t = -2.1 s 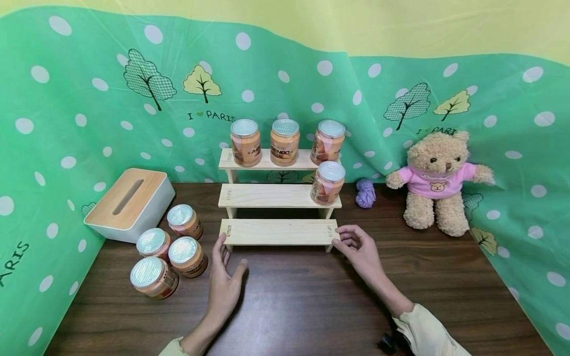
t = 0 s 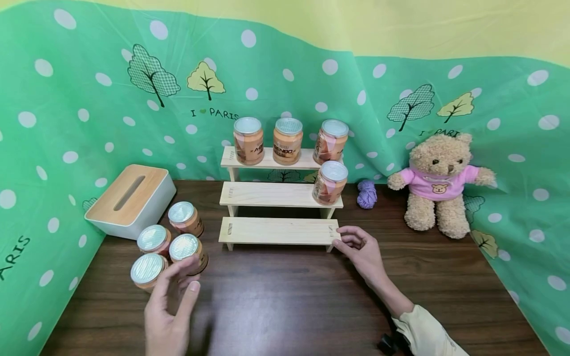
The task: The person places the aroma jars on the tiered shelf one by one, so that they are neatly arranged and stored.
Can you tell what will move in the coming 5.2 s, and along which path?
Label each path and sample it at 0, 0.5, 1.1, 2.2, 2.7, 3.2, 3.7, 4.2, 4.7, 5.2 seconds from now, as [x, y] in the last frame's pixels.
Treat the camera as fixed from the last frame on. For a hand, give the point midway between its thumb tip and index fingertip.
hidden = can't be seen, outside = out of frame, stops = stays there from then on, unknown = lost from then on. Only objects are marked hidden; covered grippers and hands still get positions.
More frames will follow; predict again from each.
orange aroma jar with silver lid: [151, 273] [151, 273] [155, 274] [154, 274] [154, 275] [141, 278] [152, 270] [181, 255] [205, 244] [228, 236]
left hand: [201, 271] [156, 258] [155, 262] [160, 270] [158, 270] [144, 272] [153, 265] [187, 251] [213, 239] [239, 231]

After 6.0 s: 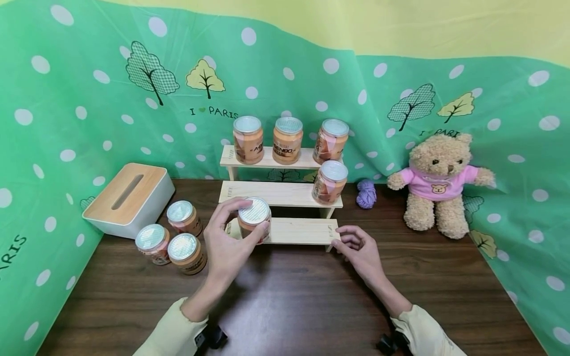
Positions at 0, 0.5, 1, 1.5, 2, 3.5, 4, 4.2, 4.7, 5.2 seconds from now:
orange aroma jar with silver lid: [255, 221] [265, 207] [272, 197] [276, 191] [282, 187] [289, 181] stops
left hand: [268, 213] [276, 197] [283, 189] [286, 182] [295, 179] [291, 174] [283, 189] [278, 199] [265, 221] [259, 248]

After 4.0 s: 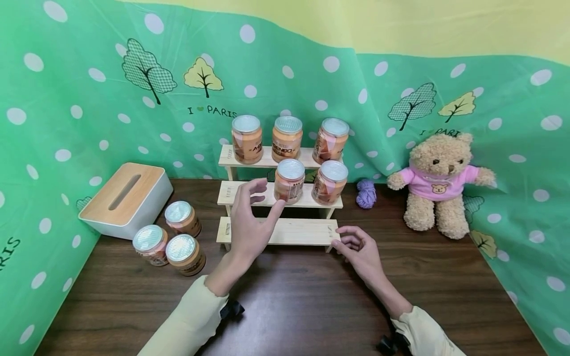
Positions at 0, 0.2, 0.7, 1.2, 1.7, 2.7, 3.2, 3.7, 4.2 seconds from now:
left hand: [282, 190] [278, 200] [264, 223] [258, 249] [235, 251] [190, 249] [158, 243] stops

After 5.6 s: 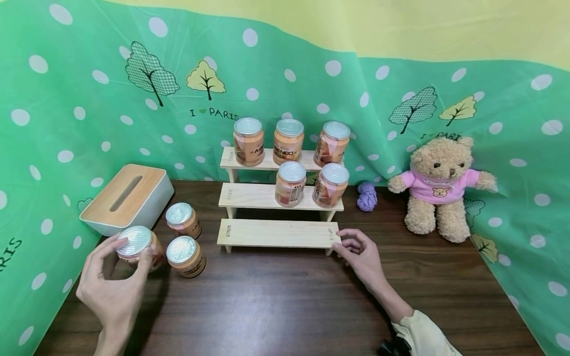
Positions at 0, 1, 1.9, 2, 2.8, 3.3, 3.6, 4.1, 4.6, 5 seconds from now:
orange aroma jar with silver lid: [141, 248] [162, 229] [216, 215] [219, 214] [235, 200] [240, 196] [243, 193] [248, 187] stops
left hand: [141, 244] [165, 221] [222, 208] [227, 207] [243, 193] [250, 188] [252, 185] [257, 178] [255, 174] [250, 174]

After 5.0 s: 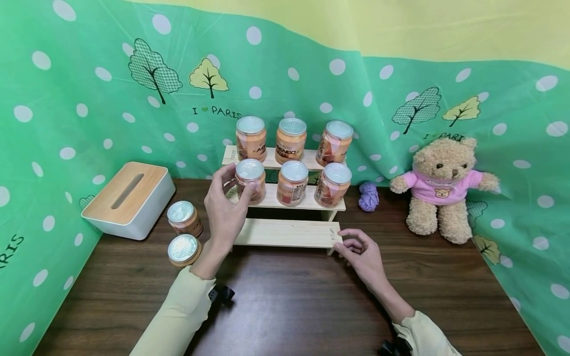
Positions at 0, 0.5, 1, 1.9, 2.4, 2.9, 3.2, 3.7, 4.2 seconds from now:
left hand: [253, 173] [252, 172] [250, 173] [234, 207] [217, 224] [212, 232] [200, 238] [193, 246] [194, 251]

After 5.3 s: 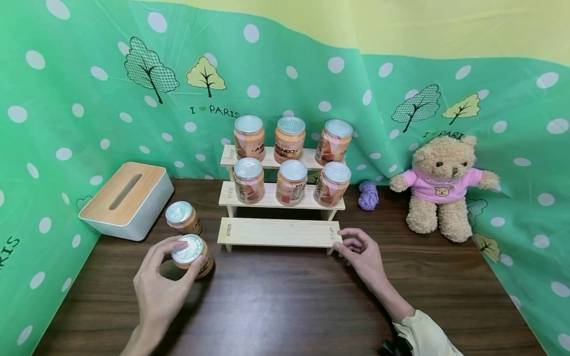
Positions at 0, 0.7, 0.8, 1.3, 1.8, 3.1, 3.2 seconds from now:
orange aroma jar with silver lid: [192, 256] [216, 252] [221, 252] [244, 249] [265, 249] [296, 236] [298, 235]
left hand: [200, 253] [227, 249] [232, 249] [258, 247] [281, 248] [312, 232] [314, 231]

